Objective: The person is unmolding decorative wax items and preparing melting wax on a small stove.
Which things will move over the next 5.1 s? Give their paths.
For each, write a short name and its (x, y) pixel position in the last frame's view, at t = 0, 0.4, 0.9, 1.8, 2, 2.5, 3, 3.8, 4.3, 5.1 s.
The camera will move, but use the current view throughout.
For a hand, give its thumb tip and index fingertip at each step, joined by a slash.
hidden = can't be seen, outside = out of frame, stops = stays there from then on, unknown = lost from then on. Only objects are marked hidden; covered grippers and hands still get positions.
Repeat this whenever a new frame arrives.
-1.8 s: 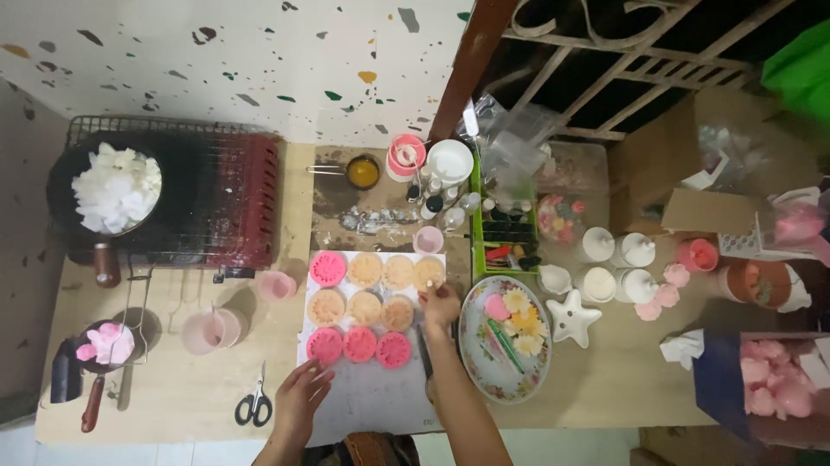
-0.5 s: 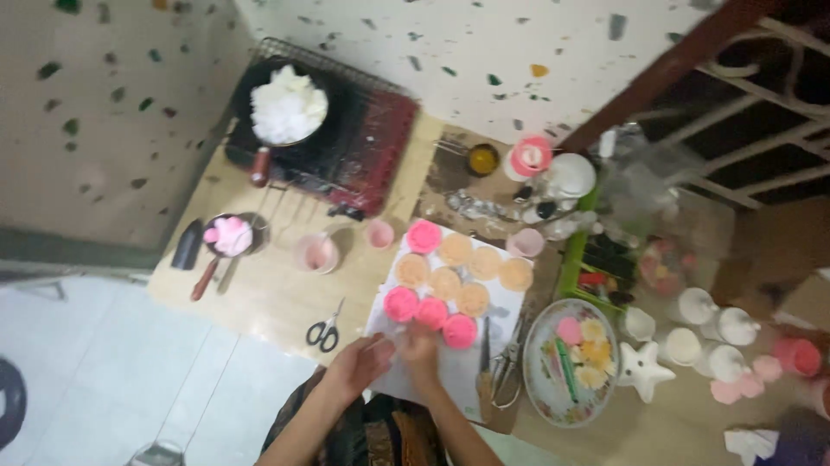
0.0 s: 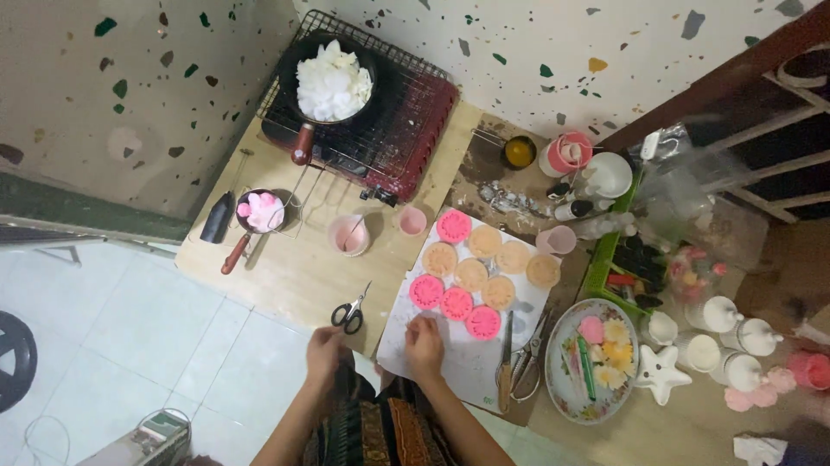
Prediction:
peach silicone mold: (440, 259) (440, 259) (445, 261) (496, 293) (510, 310) (532, 332) (530, 325) (514, 351) (532, 368) (562, 369)
left hand: (341, 333)/(340, 329) (414, 279)/(418, 266) (436, 268)/(432, 257) (471, 303)/(475, 280) (486, 324)/(491, 295) (518, 360)/(521, 328) (518, 361)/(523, 331) (531, 343)/(531, 346) (565, 375)/(565, 376) (580, 360)/(581, 368)
right hand: (410, 331)/(411, 325) (408, 333)/(412, 329) (405, 331)/(409, 327) (534, 340)/(591, 326) (527, 346)/(590, 338) (550, 371)/(613, 384) (546, 354)/(585, 363) (558, 365)/(565, 367) (573, 384)/(582, 391) outside

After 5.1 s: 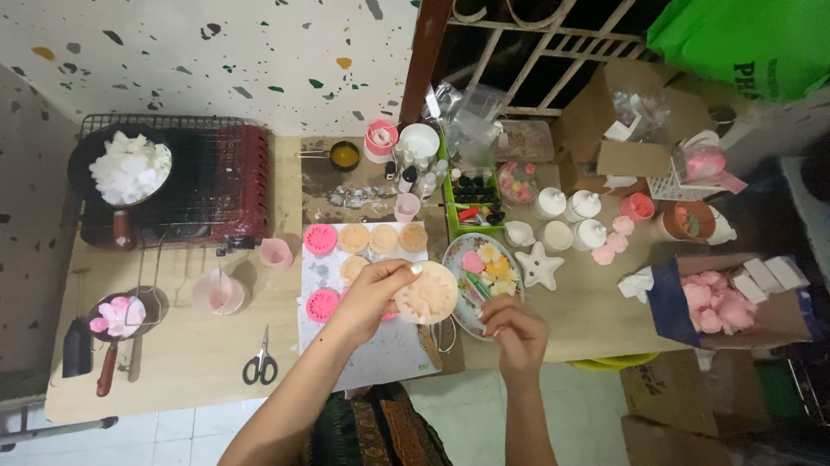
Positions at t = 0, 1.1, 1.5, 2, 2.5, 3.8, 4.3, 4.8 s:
peach silicone mold: (427, 293) (431, 290) (419, 280) (372, 282) (346, 295) (318, 266) stops
saucepan of white wax: (130, 170) (130, 170) (130, 170) (130, 170) (130, 170) (111, 164) (121, 162) (121, 160)
left hand: (414, 272)/(422, 279) (416, 282)/(427, 277) (413, 282)/(415, 280) (370, 276)/(375, 274) (333, 286)/(341, 287) (143, 227)/(124, 236) (146, 233)/(134, 240) (140, 237)/(131, 242)
right hand: (497, 331)/(492, 337) (431, 299)/(437, 291) (412, 296)/(419, 289) (373, 293)/(381, 288) (358, 297)/(359, 297) (389, 297)/(390, 305) (329, 269)/(349, 279) (335, 268)/(342, 262)

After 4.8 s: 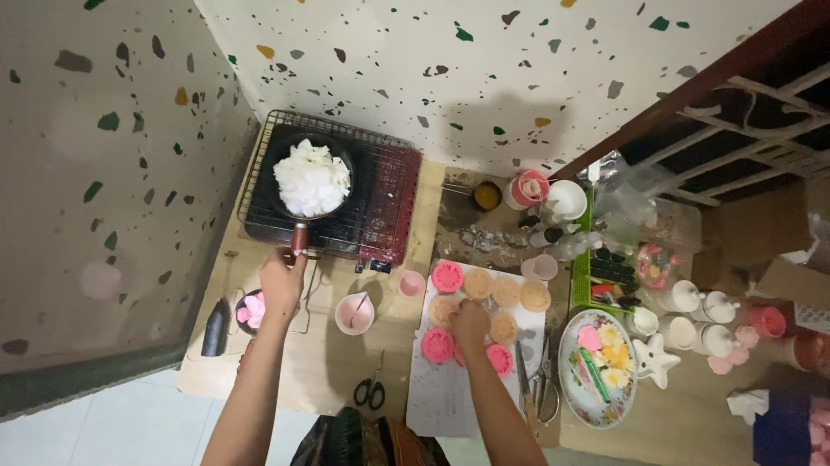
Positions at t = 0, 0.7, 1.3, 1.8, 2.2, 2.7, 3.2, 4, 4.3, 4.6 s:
peach silicone mold: (471, 315) (471, 315) (471, 315) (471, 315) (471, 315) (471, 315) (473, 321) (524, 326) (556, 351) (564, 361)
saucepan of white wax: (311, 180) (303, 179) (275, 155) (300, 183) (304, 181) (316, 185) stops
left hand: (303, 253)/(292, 254) (306, 239)/(291, 245) (279, 223)/(266, 230) (300, 241)/(288, 246) (306, 244)/(280, 246) (385, 306)/(374, 302) (466, 320)/(463, 311) (514, 331)/(510, 318) (543, 354)/(540, 341) (549, 369)/(544, 355)
right hand: (453, 314)/(461, 309) (476, 331)/(479, 319) (488, 357)/(495, 346) (490, 371)/(495, 360) (467, 395)/(467, 393) (437, 398)/(439, 394) (474, 411)/(474, 402) (568, 367)/(602, 352) (573, 373)/(610, 364) (577, 381)/(616, 377)

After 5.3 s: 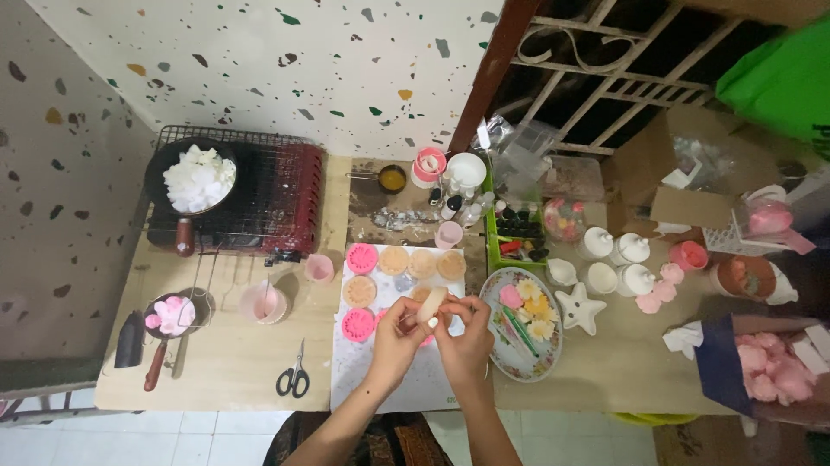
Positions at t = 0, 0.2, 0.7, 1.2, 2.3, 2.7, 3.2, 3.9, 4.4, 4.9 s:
peach silicone mold: (431, 306) (427, 308) (392, 323) (398, 292) stops
peach silicone mold: (424, 295) (424, 295) (424, 295) (424, 295) (424, 295) (424, 295) (424, 295) (424, 295) (432, 297) (453, 284)
left hand: (433, 322)/(426, 313) (429, 322)/(423, 315) (385, 329)/(380, 328) (349, 330)/(355, 326) (271, 375)/(289, 384) (293, 347)/(304, 351) (312, 348)/(316, 351) (404, 300)/(403, 290) (427, 314)/(437, 305) (443, 286)/(439, 278)
right hand: (436, 314)/(462, 301) (430, 320)/(453, 308) (404, 328)/(407, 319) (406, 287)/(409, 285) (360, 358)/(356, 357) (341, 366)/(337, 362) (359, 366)/(360, 362) (419, 371)/(415, 359) (461, 343)/(459, 340) (485, 323)/(488, 316)

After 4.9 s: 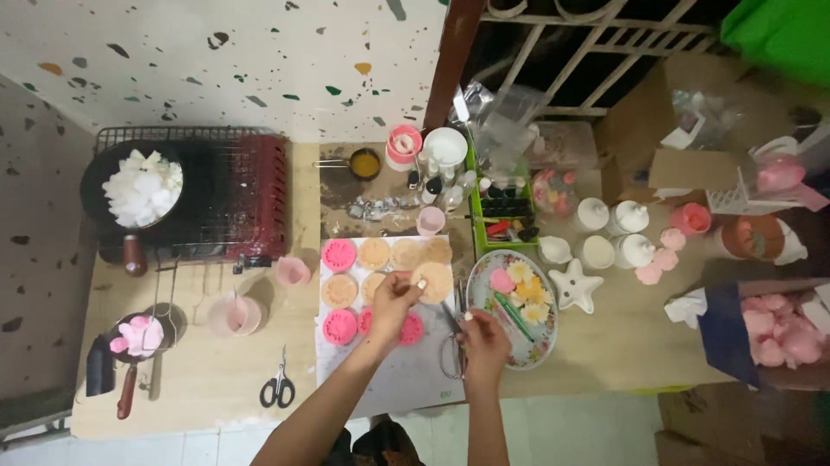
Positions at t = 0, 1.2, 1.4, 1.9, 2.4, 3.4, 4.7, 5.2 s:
peach silicone mold: (432, 282) (454, 306) (453, 305) (449, 305) (445, 301) (415, 294) (400, 289) (400, 289)
left hand: (419, 287)/(415, 278) (438, 315)/(431, 295) (449, 328)/(433, 302) (444, 327)/(422, 300) (434, 318)/(418, 295) (314, 330)/(320, 322) (316, 320)/(318, 313) (327, 340)/(325, 328)
right hand: (467, 322)/(470, 313) (463, 319)/(499, 310) (460, 316)/(495, 312) (453, 315)/(485, 305) (453, 311)/(475, 300) (427, 292)/(431, 291) (337, 377)/(339, 372) (400, 369)/(395, 362)

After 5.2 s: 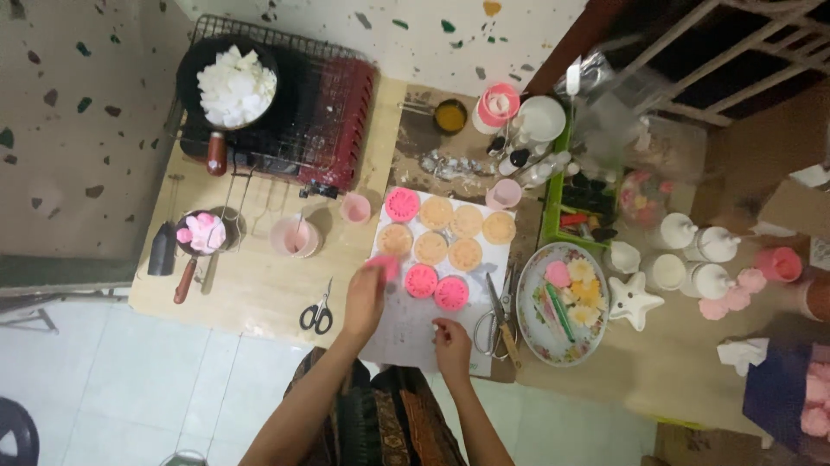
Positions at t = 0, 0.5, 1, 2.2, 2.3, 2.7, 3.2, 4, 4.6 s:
pink silicone mold: (383, 269) (422, 260) (444, 285) (437, 286) (434, 283) (417, 269) (392, 282) (387, 276) (387, 276)
left hand: (380, 284)/(381, 272) (409, 269)/(406, 257) (429, 289)/(433, 270) (433, 295)/(425, 284) (429, 293)/(422, 280) (411, 276)/(404, 266) (372, 277)/(374, 269) (352, 299)/(349, 290) (416, 294)/(419, 280)
right hand: (440, 330)/(436, 322) (458, 303)/(464, 286) (463, 299)/(514, 280) (447, 295)/(482, 276) (443, 291)/(481, 272) (442, 280)/(469, 261) (406, 289)/(403, 297) (373, 311)/(377, 311) (450, 318)/(448, 314)

